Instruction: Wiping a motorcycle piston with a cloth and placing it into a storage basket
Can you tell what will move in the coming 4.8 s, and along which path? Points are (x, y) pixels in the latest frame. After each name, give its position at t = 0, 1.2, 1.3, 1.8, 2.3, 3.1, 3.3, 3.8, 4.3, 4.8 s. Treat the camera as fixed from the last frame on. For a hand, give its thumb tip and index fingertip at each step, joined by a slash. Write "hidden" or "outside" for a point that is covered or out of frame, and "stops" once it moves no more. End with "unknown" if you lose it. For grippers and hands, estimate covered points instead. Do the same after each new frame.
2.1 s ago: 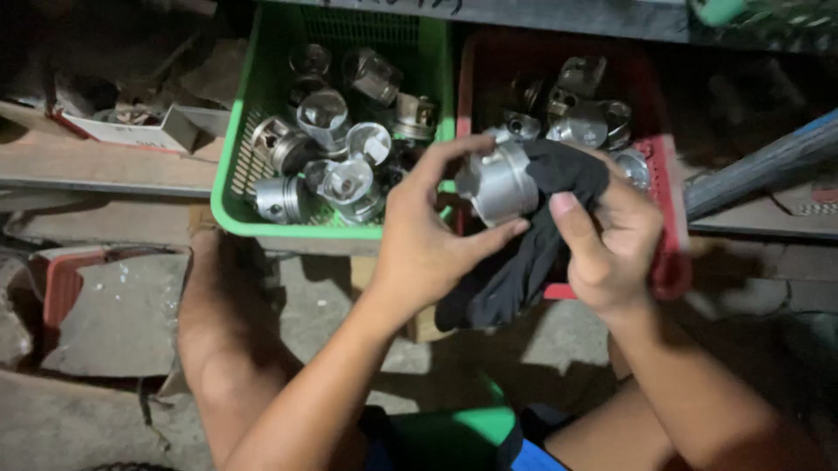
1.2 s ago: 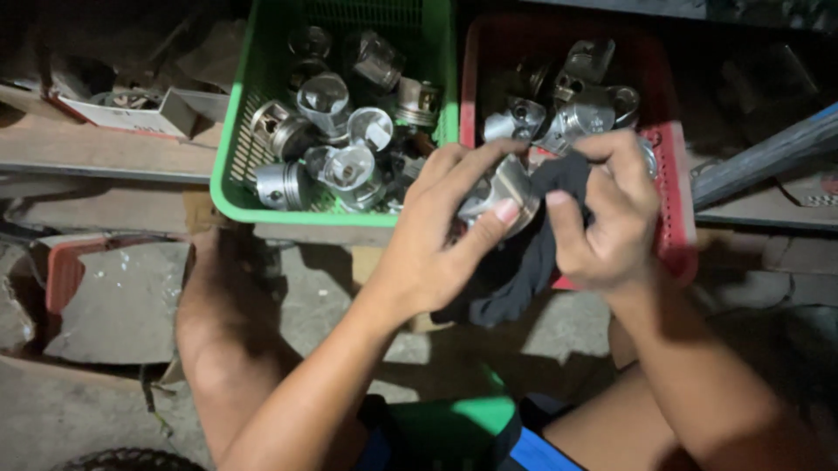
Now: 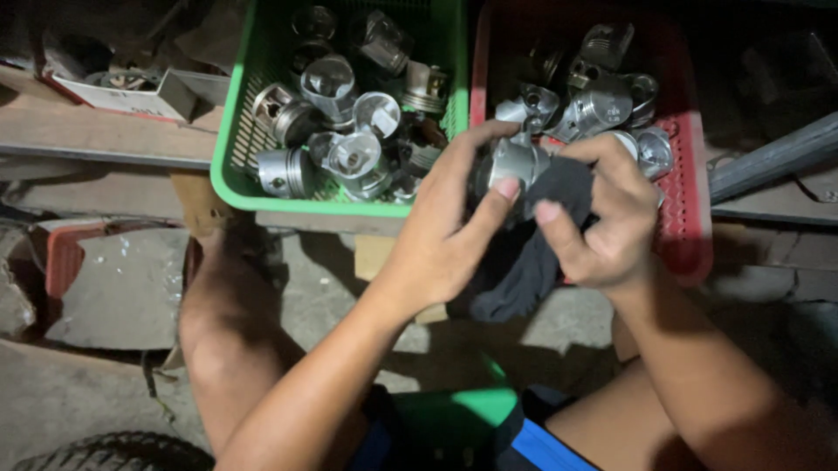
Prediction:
silver motorcycle piston: (511, 173) (519, 163) (517, 162) (521, 177) (532, 203) (537, 180) (536, 181) (537, 192) (536, 200) (540, 179)
black cloth: (528, 249) (596, 209) (592, 220) (566, 227) (561, 237) (560, 243) (562, 242) (556, 250) (551, 253) (538, 265)
left hand: (507, 190)/(509, 127) (515, 221)/(514, 170) (516, 219)/(514, 171) (531, 225)/(537, 174) (525, 250)/(560, 184) (532, 236)/(522, 136) (529, 236)/(522, 135) (523, 240)/(534, 154) (501, 244)/(550, 186) (532, 214)/(520, 142)
right hand: (545, 207)/(545, 169) (699, 112)/(628, 109) (638, 162)/(666, 116) (545, 211)/(591, 151) (570, 207)/(571, 148) (543, 237)/(595, 181) (539, 240)/(604, 178) (567, 202)/(623, 153) (570, 217)/(544, 125) (517, 213)/(603, 174)

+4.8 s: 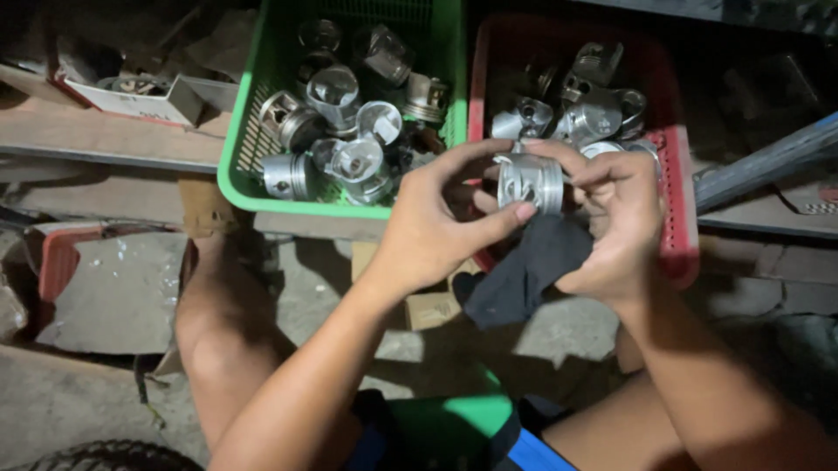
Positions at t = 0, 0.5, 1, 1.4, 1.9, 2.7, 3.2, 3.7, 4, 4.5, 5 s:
silver motorcycle piston: (530, 186) (530, 192) (525, 169) (522, 183) (524, 185) (518, 179) (522, 178) (516, 180) (519, 168) (518, 173) (525, 177)
left hand: (522, 218)/(512, 151) (520, 241)/(530, 162) (512, 212)/(509, 129) (507, 234)/(512, 145) (498, 235)/(528, 166) (509, 221)/(499, 145) (510, 202)/(503, 137) (507, 232)/(516, 149) (505, 205)/(507, 128) (509, 219)/(503, 142) (508, 229)/(512, 132)
right hand: (509, 219)/(589, 181) (561, 186)/(616, 132) (523, 218)/(553, 162) (522, 233)/(574, 201) (543, 197)/(547, 140) (531, 202)/(563, 114) (524, 215)/(560, 185) (534, 214)/(539, 138) (526, 198)/(553, 143) (527, 221)/(565, 196) (532, 213)/(556, 144)

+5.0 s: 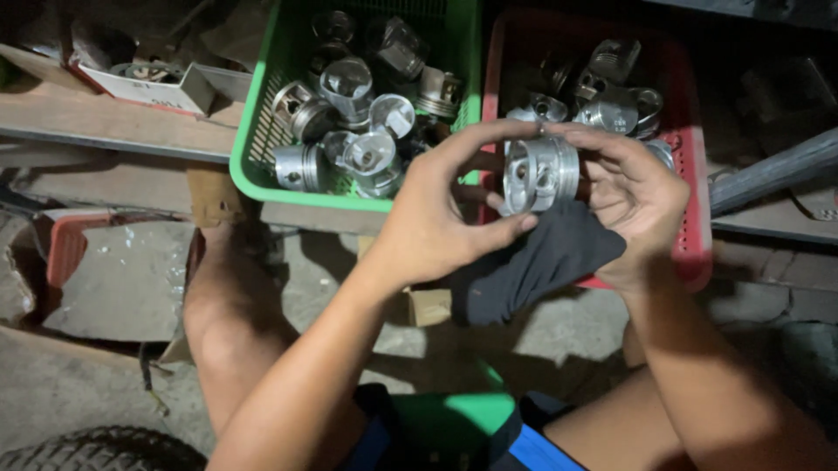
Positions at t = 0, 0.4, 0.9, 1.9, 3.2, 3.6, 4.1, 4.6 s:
silver motorcycle piston: (541, 174) (532, 179) (540, 181) (532, 168) (536, 180) (523, 170) (530, 173) (546, 183)
black cloth: (540, 262) (529, 264) (539, 262) (535, 257) (544, 258) (526, 261) (528, 258) (560, 256)
left hand: (521, 227)/(530, 128) (519, 232)/(524, 137) (521, 233)/(534, 131) (522, 213)/(529, 129) (523, 227)/(543, 151) (528, 188)/(518, 132) (526, 205)/(517, 141) (538, 234)/(542, 156)
right hand: (545, 211)/(574, 141) (543, 222)/(579, 185) (550, 210)/(571, 145) (550, 199)/(575, 133) (535, 214)/(558, 143) (519, 218)/(544, 176) (547, 208)/(625, 165) (599, 179)/(616, 86)

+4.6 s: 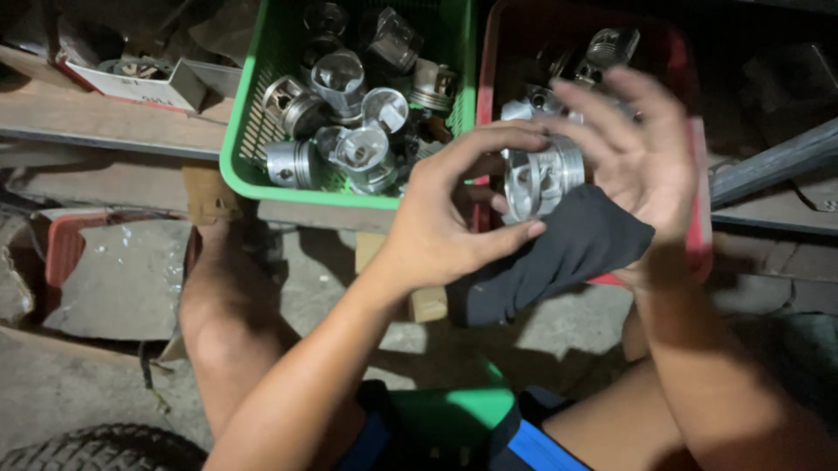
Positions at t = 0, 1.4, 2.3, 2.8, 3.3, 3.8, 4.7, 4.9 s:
silver motorcycle piston: (542, 178) (542, 184) (538, 164) (533, 183) (531, 177) (526, 170) (523, 177) (520, 180)
black cloth: (557, 253) (552, 252) (540, 257) (533, 255) (541, 256) (522, 259) (546, 253) (540, 253)
left hand: (534, 230)/(537, 149) (534, 239)/(539, 143) (523, 203)/(523, 120) (528, 222)/(515, 123) (522, 227)/(526, 146) (521, 188)/(522, 137) (520, 221)/(523, 136) (520, 224)/(525, 140)
right hand: (596, 173)/(614, 76) (586, 223)/(627, 103) (542, 208)/(566, 155) (538, 212)/(566, 163) (540, 210)/(549, 130) (512, 227)/(550, 166) (549, 192)/(555, 131) (547, 196)/(548, 140)

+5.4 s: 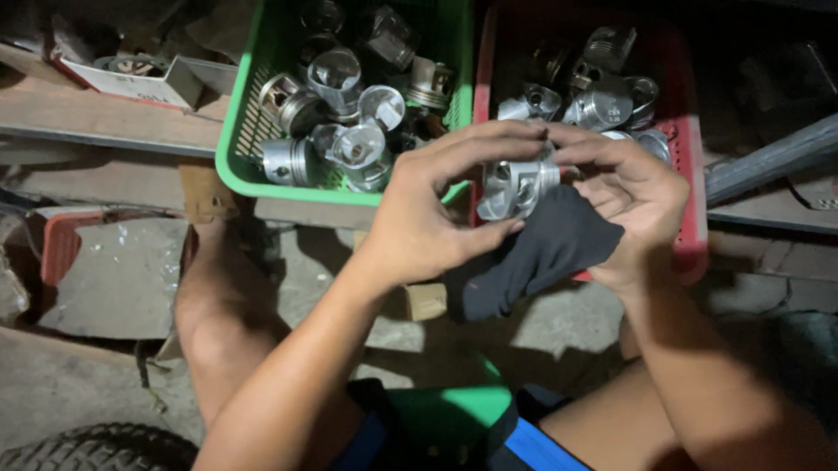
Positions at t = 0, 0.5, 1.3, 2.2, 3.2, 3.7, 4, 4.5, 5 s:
silver motorcycle piston: (519, 184) (517, 162) (484, 211) (492, 185) (520, 198) (508, 188) (507, 185) (502, 175) (490, 175)
black cloth: (537, 253) (526, 254) (543, 236) (566, 224) (528, 248) (534, 247) (536, 236) (530, 244) (525, 236)
left hand: (515, 230)/(539, 150) (501, 189)/(514, 113) (441, 133)/(472, 131) (456, 141)/(521, 145) (488, 158)/(524, 150) (509, 167)/(529, 145) (505, 167)/(530, 144) (512, 168)/(525, 149) (456, 129)/(514, 132)
right hand: (558, 192)/(566, 163) (524, 200)/(529, 110) (621, 177)/(585, 151) (588, 182)/(618, 140) (563, 243)/(515, 156) (566, 206)/(536, 167) (556, 202)/(535, 168) (555, 203)/(547, 168) (552, 180)/(551, 145)

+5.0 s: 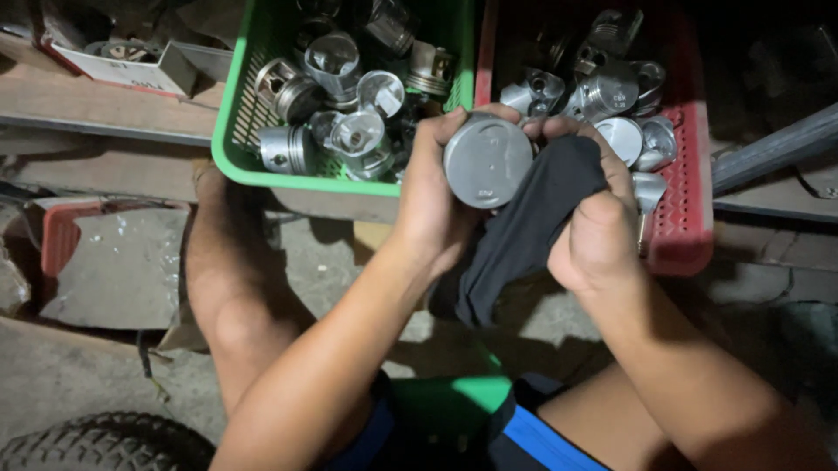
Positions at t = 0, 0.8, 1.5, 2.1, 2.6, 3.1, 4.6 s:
silver motorcycle piston: (488, 162) (506, 176) (506, 191) (492, 173) (509, 188) (527, 194) (525, 183)
black cloth: (524, 225) (489, 251) (521, 234) (497, 244) (517, 230) (516, 249) (505, 242)
left hand: (453, 114)/(513, 117) (473, 131)/(507, 145) (480, 145)/(521, 141) (457, 124)/(495, 134) (476, 147)/(513, 156) (499, 155)/(540, 156) (498, 154)/(531, 160)
right hand: (552, 167)/(550, 131) (480, 217)/(491, 116) (521, 186)/(507, 144) (490, 228)/(488, 120) (518, 188)/(512, 153) (499, 217)/(525, 160) (484, 195)/(503, 143)

